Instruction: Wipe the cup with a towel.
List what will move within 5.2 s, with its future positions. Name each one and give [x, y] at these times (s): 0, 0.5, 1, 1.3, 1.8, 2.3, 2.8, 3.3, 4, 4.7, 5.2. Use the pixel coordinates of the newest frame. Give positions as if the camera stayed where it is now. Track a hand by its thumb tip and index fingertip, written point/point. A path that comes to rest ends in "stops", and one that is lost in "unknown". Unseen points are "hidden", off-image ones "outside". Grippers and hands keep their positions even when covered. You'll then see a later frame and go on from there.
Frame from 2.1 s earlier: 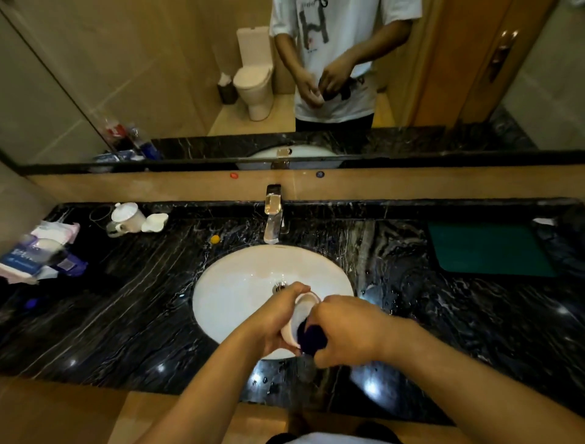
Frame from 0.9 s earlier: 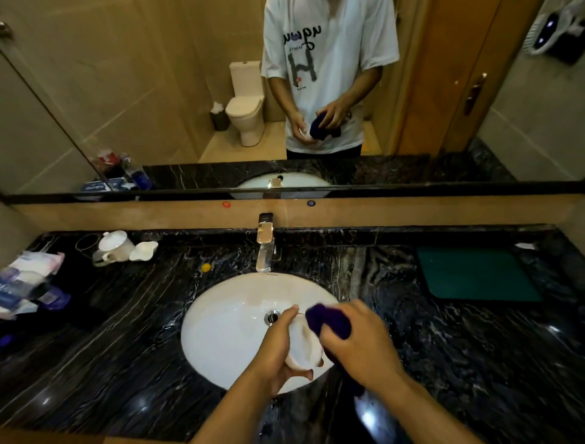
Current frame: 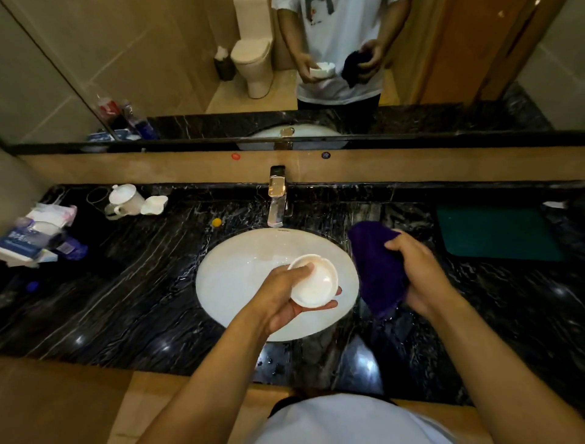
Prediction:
small white ceramic cup: [313, 281] [317, 254] [341, 265] [324, 249] [319, 248] [323, 246] [328, 247] [323, 245] [308, 246] [314, 272] [331, 265]
dark purple towel: [378, 265] [346, 240] [353, 235] [356, 246] [353, 239] [354, 237] [354, 230] [351, 230] [354, 271] [332, 257] [360, 304]
left hand: [315, 270]/[321, 267] [302, 244]/[310, 248] [334, 241]/[338, 254] [316, 249]/[327, 263] [310, 247]/[326, 254] [310, 234]/[322, 246] [310, 236]/[321, 247] [312, 231]/[331, 254] [298, 242]/[317, 261] [311, 253]/[336, 248] [323, 236]/[342, 248]
right hand: [381, 243]/[371, 240] [329, 236]/[348, 221] [343, 242]/[350, 217] [338, 249]/[359, 230] [336, 248]/[356, 229] [336, 244]/[351, 226] [335, 241]/[346, 222] [330, 237]/[349, 217] [350, 253]/[350, 241] [319, 273]/[322, 253] [331, 267]/[347, 281]

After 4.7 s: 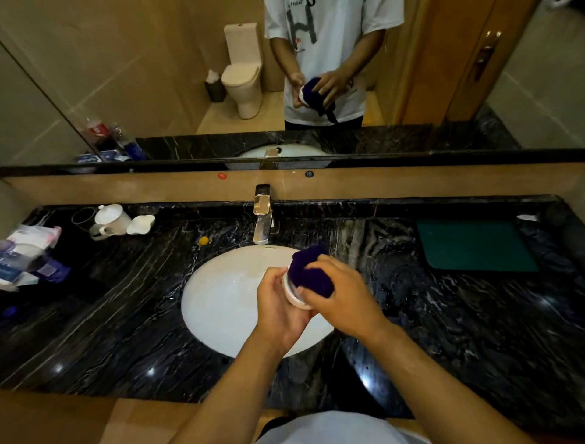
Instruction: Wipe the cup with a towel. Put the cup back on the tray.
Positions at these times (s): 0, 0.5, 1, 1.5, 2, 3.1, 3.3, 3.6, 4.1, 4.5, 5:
small white ceramic cup: [295, 288] [312, 281] [303, 285] [304, 289] [311, 284] [309, 287] [323, 278] [375, 271] [433, 244] [444, 238] [456, 233]
dark purple towel: [312, 273] [340, 318] [322, 301] [331, 282] [327, 327] [330, 307] [356, 295] [432, 283] [504, 244] [499, 237] [508, 237]
left hand: [292, 269]/[316, 264] [304, 252]/[323, 264] [301, 247]/[318, 259] [298, 261]/[315, 270] [312, 264]/[321, 272] [318, 263]/[330, 269] [329, 273]/[335, 268] [375, 260]/[374, 260] [434, 235]/[430, 236] [441, 232]/[439, 232] [448, 229]/[452, 229]
right hand: [299, 289]/[302, 269] [311, 283]/[327, 296] [316, 280]/[302, 270] [318, 288]/[313, 286] [302, 309]/[307, 312] [318, 278]/[318, 285] [366, 269]/[353, 264] [456, 271]/[444, 262] [515, 236]/[519, 227] [493, 233]/[501, 227] [473, 233]/[468, 225]

